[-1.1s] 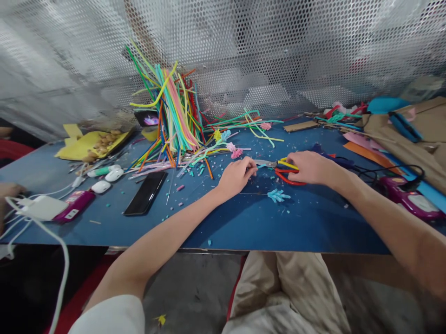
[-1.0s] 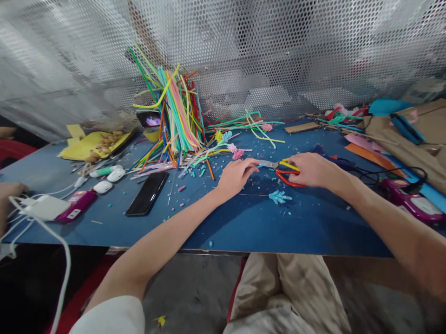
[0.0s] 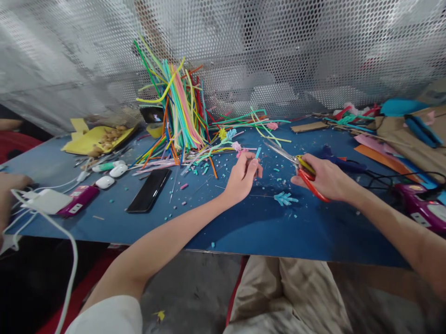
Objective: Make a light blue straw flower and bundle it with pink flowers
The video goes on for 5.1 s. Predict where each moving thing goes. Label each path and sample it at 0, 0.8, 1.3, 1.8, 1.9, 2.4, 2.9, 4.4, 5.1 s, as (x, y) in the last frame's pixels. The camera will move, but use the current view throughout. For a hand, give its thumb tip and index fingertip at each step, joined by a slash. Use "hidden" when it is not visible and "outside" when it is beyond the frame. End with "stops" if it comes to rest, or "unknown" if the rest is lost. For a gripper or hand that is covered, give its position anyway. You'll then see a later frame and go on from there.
scissors with red and yellow handles: (297, 164) (293, 168) (294, 167) (294, 168) (294, 168) (293, 168) (293, 169) (292, 173) (291, 176)
short light blue straw piece: (258, 153) (264, 159) (268, 162) (268, 167) (268, 166) (265, 160) (263, 157) (264, 160) (266, 163)
left hand: (257, 161)/(257, 164) (262, 165)/(265, 168) (267, 168)/(270, 169) (267, 171)/(269, 170) (266, 169)/(268, 169) (263, 165)/(266, 165) (262, 166)/(264, 162) (263, 168)/(263, 166) (263, 171)/(264, 170)
right hand: (290, 180)/(307, 175) (286, 183)/(298, 178) (286, 181)/(299, 174) (292, 180)/(299, 173) (292, 179)/(299, 172) (292, 180)/(298, 172) (291, 181)/(298, 172) (289, 190)/(299, 181) (289, 191)/(294, 177)

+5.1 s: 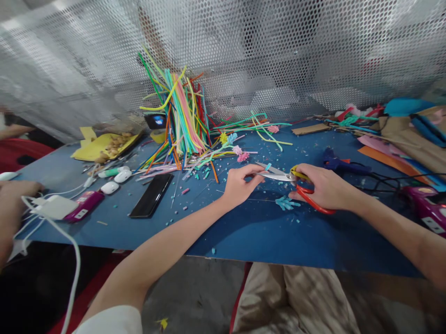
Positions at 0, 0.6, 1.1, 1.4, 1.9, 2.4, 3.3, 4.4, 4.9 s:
scissors with red and yellow handles: (293, 179) (293, 181) (294, 180) (294, 180) (295, 177) (295, 182) (294, 184) (294, 178) (298, 168)
left hand: (264, 175)/(266, 174) (268, 175)/(268, 176) (269, 174)/(268, 177) (269, 174)/(269, 177) (268, 173)/(270, 175) (269, 174)/(270, 179) (270, 175)/(268, 185) (267, 172)/(267, 176) (231, 146)/(227, 151)
right hand: (292, 195)/(296, 180) (289, 195)/(306, 188) (290, 195)/(304, 187) (289, 194)/(308, 189) (290, 193)/(308, 187) (289, 197)/(310, 190) (290, 193)/(308, 193) (292, 186)/(312, 187) (295, 177)/(318, 180)

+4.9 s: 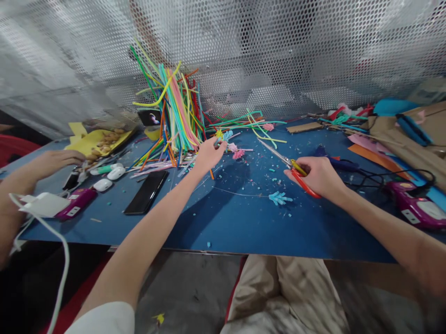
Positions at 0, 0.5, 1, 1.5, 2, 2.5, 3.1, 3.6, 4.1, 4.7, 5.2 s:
scissors with red and yellow handles: (291, 165) (296, 161) (293, 163) (293, 160) (301, 154) (301, 155) (301, 161) (293, 164) (310, 153) (306, 153) (310, 154)
longer light blue straw piece: hidden hidden hidden hidden (264, 165) (276, 166) (277, 168) (279, 171) (280, 165) (279, 163) (279, 169)
left hand: (227, 143)/(222, 149) (226, 151)/(224, 153) (227, 150)/(225, 150) (228, 146)/(223, 148) (276, 166)/(272, 171) (274, 167)/(275, 174) (273, 172)/(272, 169) (281, 177)/(274, 175) (275, 171)/(274, 169) (271, 167)/(268, 166) (277, 176)/(271, 174)
right hand: (288, 174)/(309, 176) (288, 171)/(304, 175) (285, 172)/(302, 176) (284, 171)/(294, 172) (285, 171)/(290, 163) (283, 168)/(290, 161) (283, 172)/(292, 165) (278, 175)/(285, 167) (290, 164)/(299, 160) (289, 163)/(300, 159) (284, 175)/(295, 167)

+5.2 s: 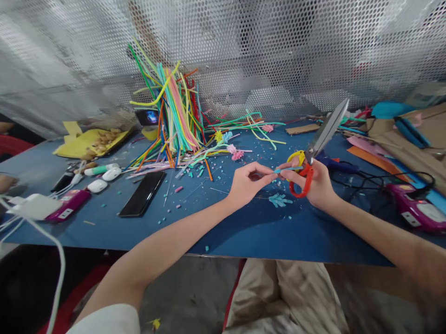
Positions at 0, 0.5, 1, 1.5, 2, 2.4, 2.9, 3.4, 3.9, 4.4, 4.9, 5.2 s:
scissors with red and yellow handles: (310, 156) (319, 153) (311, 156) (304, 162) (303, 162) (291, 170) (288, 176) (287, 174) (300, 163) (308, 157) stops
longer light blue straw piece: (279, 171) (281, 163) (282, 171) (288, 163) (272, 156) (262, 142) (275, 155) hidden hidden hidden hidden hidden
left hand: (276, 178)/(271, 176) (275, 172)/(266, 173) (282, 181)/(272, 182) (280, 178)/(273, 177) (272, 169)/(271, 169) (262, 158)/(263, 159) (270, 169)/(269, 169) (266, 165)/(264, 166) (278, 180)/(278, 180) (255, 158)/(255, 161) (230, 157)/(231, 154) (229, 145)/(230, 143)
right hand: (284, 177)/(295, 169) (286, 169)/(298, 165) (283, 172)/(296, 173) (281, 177)/(293, 172) (286, 173)/(298, 169) (282, 185)/(301, 179) (284, 195)/(291, 188) (282, 187)/(294, 184) (281, 179)/(289, 171) (285, 172)/(296, 167) stops

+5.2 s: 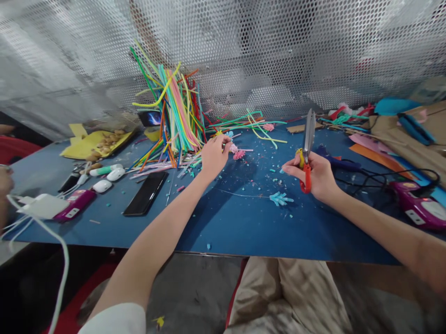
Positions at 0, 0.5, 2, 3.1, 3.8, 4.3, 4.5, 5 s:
scissors with red and yellow handles: (306, 156) (305, 158) (313, 153) (308, 157) (302, 162) (298, 165) (301, 161) (296, 164)
left hand: (230, 144)/(231, 142) (280, 177)/(275, 173) (278, 178)/(277, 177) (283, 178)/(280, 182) (283, 180)/(281, 182) (283, 180)/(280, 184) (281, 177)/(278, 181) (282, 179)/(281, 181)
right hand: (285, 170)/(296, 165) (282, 175)/(294, 168) (288, 169)/(299, 164) (284, 172)/(294, 167) (282, 176)/(292, 170) (280, 175)/(288, 169) (281, 174)/(288, 167) (278, 178)/(288, 169)

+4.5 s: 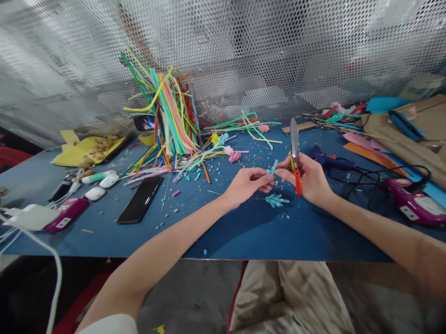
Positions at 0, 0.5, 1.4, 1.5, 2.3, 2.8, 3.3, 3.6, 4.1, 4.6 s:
scissors with red and yellow handles: (295, 161) (291, 165) (300, 157) (301, 157) (293, 161) (287, 172) (285, 176) stops
short light blue straw piece: (274, 167) (275, 170) (273, 174) (273, 173) (257, 153) (257, 157) (261, 159) (262, 160) stops
left hand: (276, 178)/(274, 182) (278, 180)/(277, 182) (277, 179)/(279, 182) (277, 179)/(278, 181) (258, 162)/(257, 167) (258, 165)/(249, 173) (261, 168)/(256, 173) (262, 169)/(254, 175) (262, 171)/(256, 176) (263, 171)/(258, 176)
right hand: (277, 175)/(284, 168) (274, 179)/(283, 170) (278, 173)/(286, 168) (277, 176)/(287, 169) (283, 175)/(296, 168) (280, 186)/(297, 181) (277, 193)/(290, 187) (278, 194)/(290, 188) stops

